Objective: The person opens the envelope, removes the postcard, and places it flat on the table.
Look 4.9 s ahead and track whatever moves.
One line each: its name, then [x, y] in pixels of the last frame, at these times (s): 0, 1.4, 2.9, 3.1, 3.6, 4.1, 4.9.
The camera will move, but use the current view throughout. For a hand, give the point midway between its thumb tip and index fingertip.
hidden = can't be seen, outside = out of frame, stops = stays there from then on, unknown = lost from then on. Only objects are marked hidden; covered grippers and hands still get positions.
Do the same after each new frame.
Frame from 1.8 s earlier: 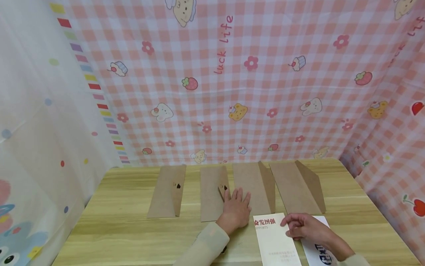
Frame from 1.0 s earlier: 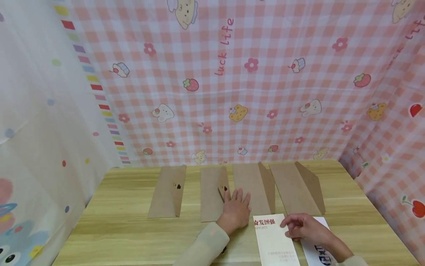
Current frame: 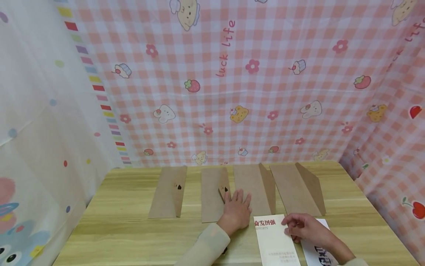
right hand: [278, 223] [278, 217] [256, 199] [252, 197] [236, 193] [227, 195] [224, 198]

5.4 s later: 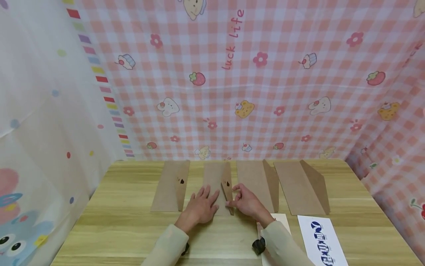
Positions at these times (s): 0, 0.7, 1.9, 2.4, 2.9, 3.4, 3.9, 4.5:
right hand: [227, 194] [228, 192] [232, 188] [233, 186] [234, 186] [232, 184] stops

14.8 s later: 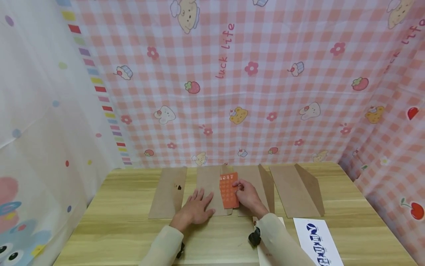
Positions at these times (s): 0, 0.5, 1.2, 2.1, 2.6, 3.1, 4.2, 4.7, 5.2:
orange postcard: [229, 191] [230, 191] [230, 192] [235, 191] [235, 191] [238, 191] [239, 196] [237, 199] [236, 202]
right hand: [233, 187] [234, 188] [234, 189] [239, 189] [241, 189] [245, 188] [245, 193] [244, 195] [243, 198]

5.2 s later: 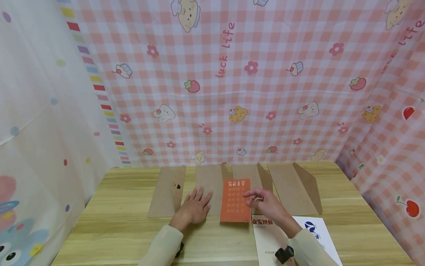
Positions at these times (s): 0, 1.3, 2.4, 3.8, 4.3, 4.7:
orange postcard: [236, 200] [233, 211] [232, 229] [229, 241] stops
right hand: [242, 196] [239, 206] [238, 222] [236, 234] stops

